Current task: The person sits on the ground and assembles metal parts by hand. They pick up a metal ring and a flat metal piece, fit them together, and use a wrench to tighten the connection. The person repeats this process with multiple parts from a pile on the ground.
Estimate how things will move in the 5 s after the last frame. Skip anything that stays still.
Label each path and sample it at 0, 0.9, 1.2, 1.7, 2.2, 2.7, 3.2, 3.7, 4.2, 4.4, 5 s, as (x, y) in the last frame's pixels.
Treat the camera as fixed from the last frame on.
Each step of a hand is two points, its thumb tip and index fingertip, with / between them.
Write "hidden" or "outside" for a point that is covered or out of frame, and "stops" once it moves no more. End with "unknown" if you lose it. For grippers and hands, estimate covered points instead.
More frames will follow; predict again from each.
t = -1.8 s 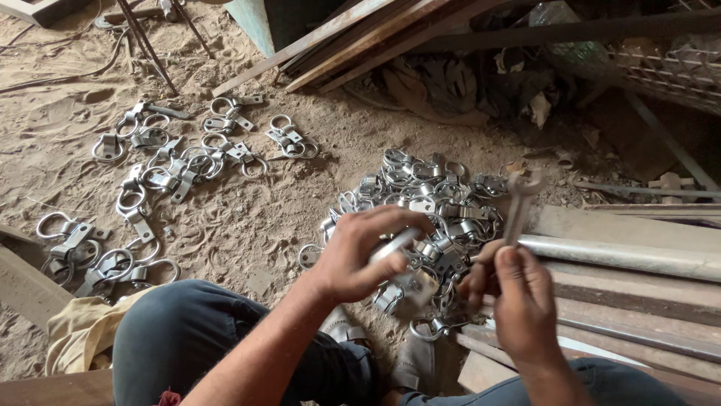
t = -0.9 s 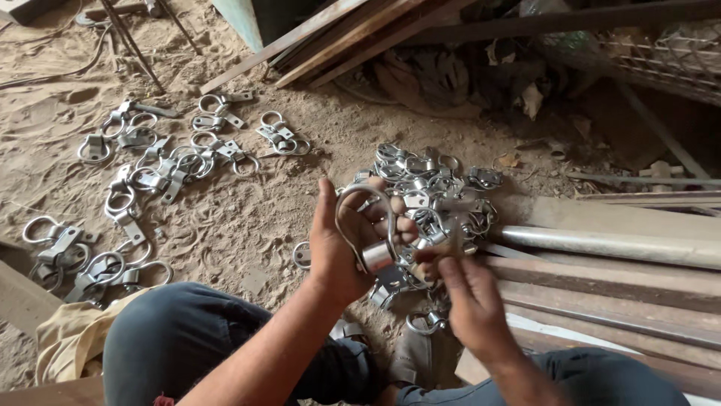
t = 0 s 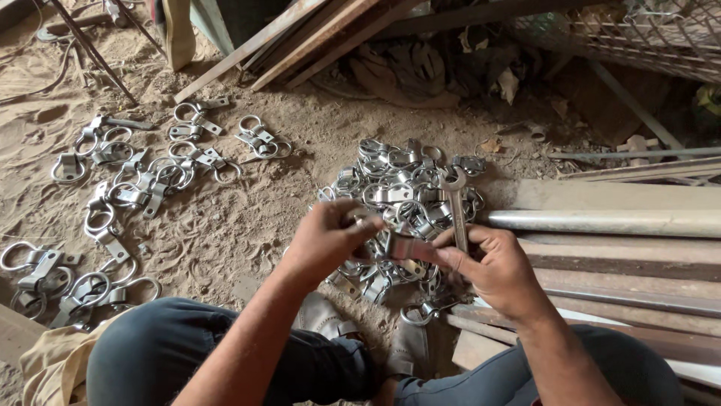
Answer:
steel open-end wrench: (457, 214) (438, 228) (432, 232) (468, 212) (509, 204) (466, 250) (410, 250) (501, 204) (471, 206) (479, 203) (485, 209)
metal ring with flat bracket: (389, 239) (375, 207) (371, 221) (401, 244) (422, 249) (383, 246) (389, 248) (417, 233) (416, 242) (416, 233) (398, 232)
left hand: (378, 220)/(375, 225) (377, 216)/(359, 224) (377, 218)/(355, 232) (386, 239)/(369, 243) (385, 218)/(415, 241) (362, 203)/(399, 219) (377, 214)/(384, 198) (380, 213)/(407, 232) (385, 211)/(428, 250) (379, 211)/(420, 239) (398, 242)/(388, 213)
right hand: (441, 255)/(434, 249) (526, 237)/(502, 251) (450, 250)/(437, 256) (480, 220)/(446, 219) (473, 225)/(468, 228) (439, 269)/(432, 250) (381, 284)/(401, 258) (466, 219)/(469, 221) (485, 216)/(460, 236) (506, 226)/(459, 238) (492, 236)/(449, 240)

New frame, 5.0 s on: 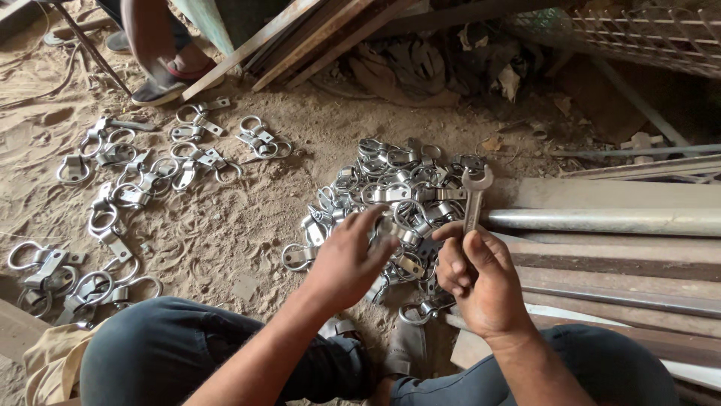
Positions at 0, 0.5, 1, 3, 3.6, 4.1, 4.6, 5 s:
steel open-end wrench: (473, 208) (529, 205) (570, 218) hidden hidden (472, 182) (478, 206) (454, 208)
metal ring with flat bracket: (391, 231) (406, 238) (406, 238) hidden hidden hidden hidden hidden
metal ring with flat bracket: (86, 292) (86, 292) (86, 292) hidden hidden hidden (348, 126) (296, 224)
left hand: (389, 241)/(380, 212) (373, 282)/(356, 292) (348, 243)/(366, 256) (95, 266)/(87, 262) (91, 278)/(95, 272) (130, 198)/(111, 194) (307, 101)/(340, 98) (268, 155)/(322, 169)
right hand: (479, 235)/(439, 239) (536, 235)/(486, 235) (579, 249)/(522, 251) unknown

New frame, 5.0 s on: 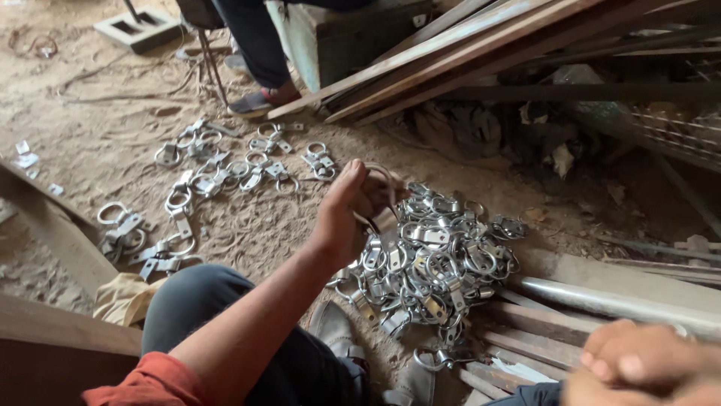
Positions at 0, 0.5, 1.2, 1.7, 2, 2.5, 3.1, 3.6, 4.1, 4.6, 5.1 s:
steel open-end wrench: (492, 247) (462, 242) (452, 256) (479, 258) (482, 256) (438, 283) (404, 269) (404, 277) (418, 274) (413, 272) (411, 274)
metal ring with flat bracket: (380, 205) (391, 234) (418, 229) (462, 240) (452, 236) (404, 250) (379, 236) (384, 239) (392, 228) stops
left hand: (355, 163)/(391, 183) (368, 172)/(405, 183) (392, 201)/(398, 172) (443, 254)/(457, 255) (425, 234)/(433, 237) (379, 204)/(399, 233) (347, 191)/(358, 221) (365, 196)/(373, 221) (382, 192)/(405, 195) (398, 212)/(409, 183) (394, 225)/(407, 183)
right hand: (502, 285)/(492, 274) (452, 264)/(434, 267) (452, 289)/(438, 281) (472, 273)/(458, 267) (472, 275)/(455, 267) (434, 303)/(402, 303) (418, 286)/(410, 278) (408, 294)/(397, 288) (426, 291)/(408, 303) (422, 292)/(406, 313) (422, 292)/(406, 315)

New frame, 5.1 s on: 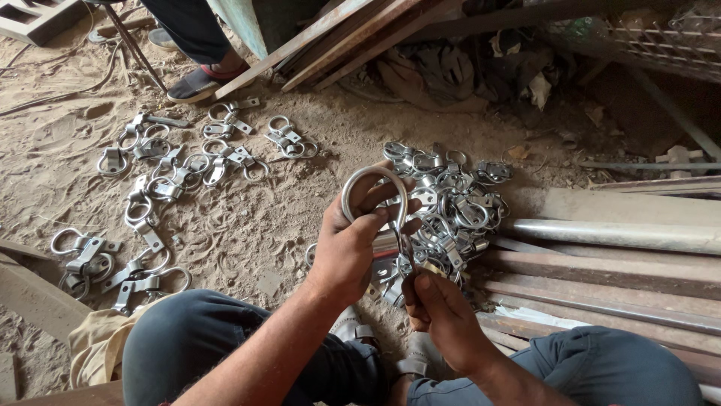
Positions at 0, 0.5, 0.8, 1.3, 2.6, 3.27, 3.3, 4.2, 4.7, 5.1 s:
steel open-end wrench: (409, 259) (411, 260) (407, 266) (461, 245) (471, 243) (469, 236) (469, 236) (448, 248) (438, 254) (483, 229)
metal ring with flat bracket: (380, 223) (380, 223) (371, 228) (352, 215) (362, 224) (365, 228) (369, 225) (350, 221) (376, 241) (368, 226)
left hand: (382, 216)/(388, 164) (384, 208)/(393, 164) (332, 169)/(373, 157) (300, 169)/(358, 164) (304, 174)/(359, 176) (333, 189)/(392, 195) (346, 200)/(400, 200) (298, 170)/(355, 174) (322, 177)/(383, 192) (338, 189)/(395, 195)
right hand: (424, 277)/(411, 303) (422, 280)/(407, 304) (422, 282)/(407, 296) (486, 249)/(454, 277) (452, 267)/(437, 272) (482, 247)/(462, 275) (483, 245)/(460, 274) (460, 295)/(453, 306) (437, 270)/(417, 268) (492, 249)/(478, 280)

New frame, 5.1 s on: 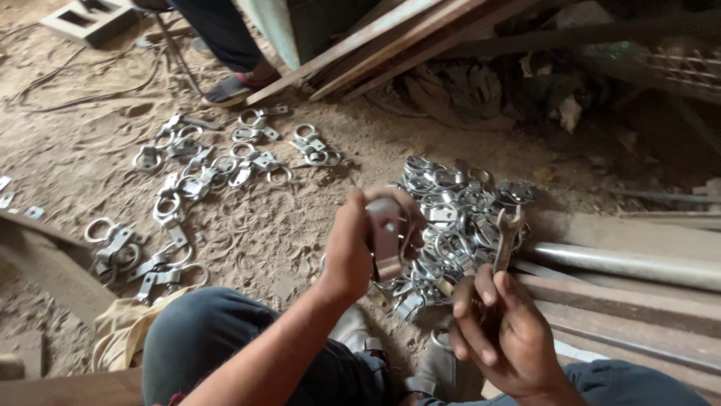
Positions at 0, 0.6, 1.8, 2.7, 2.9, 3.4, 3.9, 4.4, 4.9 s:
steel open-end wrench: (502, 250) hidden (485, 257) (478, 262) (489, 258) (456, 259) (460, 338) (454, 314) (672, 375)
metal ring with flat bracket: (386, 239) (378, 243) (386, 259) (378, 240) (397, 262) (376, 246) (377, 251) (397, 262) (383, 253)
left hand: (361, 201)/(415, 211) (331, 184)/(388, 196) (326, 192)/(388, 196) (335, 181)/(398, 201) (379, 244)/(428, 239) (322, 182)/(392, 198) (327, 180)/(400, 211) (370, 251)/(428, 244) (340, 201)/(410, 213)
right hand: (511, 272)/(494, 302) (472, 297)/(457, 301) (486, 268)/(471, 278) (505, 275)/(471, 305) (512, 267)/(477, 290) (467, 270)/(450, 252) (476, 337)/(451, 339) (524, 314)/(486, 318) (578, 354)/(574, 354)

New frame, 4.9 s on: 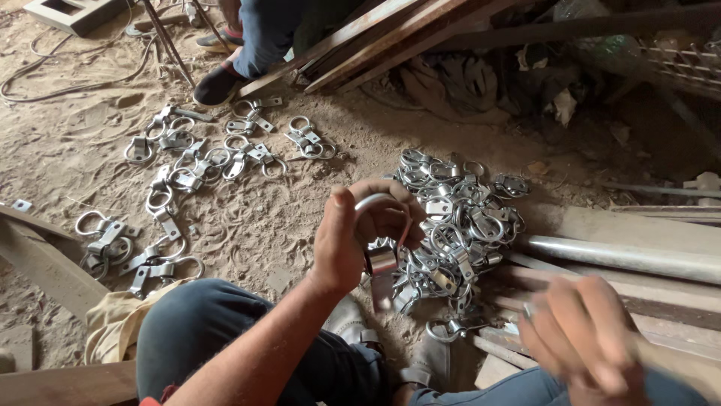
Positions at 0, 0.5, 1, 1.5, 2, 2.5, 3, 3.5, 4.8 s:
steel open-end wrench: (665, 361) (478, 285) (509, 278) (480, 250) (442, 271) (443, 276) (444, 275) (451, 263) (508, 303)
metal ring with flat bracket: (381, 242) (383, 247) (393, 249) (392, 249) (381, 239) (397, 248) (394, 257) (389, 247) (393, 235)
left hand: (337, 190)/(407, 203) (333, 182)/(408, 208) (337, 182)/(416, 208) (342, 180)/(413, 207) (332, 174)/(403, 201) (380, 230)/(432, 240) (378, 242)/(429, 241) (348, 198)/(411, 215) (375, 230)/(420, 214)
right hand: (574, 341)/(569, 341) (472, 300)/(474, 311) (476, 287)/(474, 296) (500, 237)/(489, 248) (502, 250)/(484, 273) (500, 248)/(481, 273) (490, 250)/(474, 270) (492, 248)/(472, 258) (558, 258)/(533, 276)

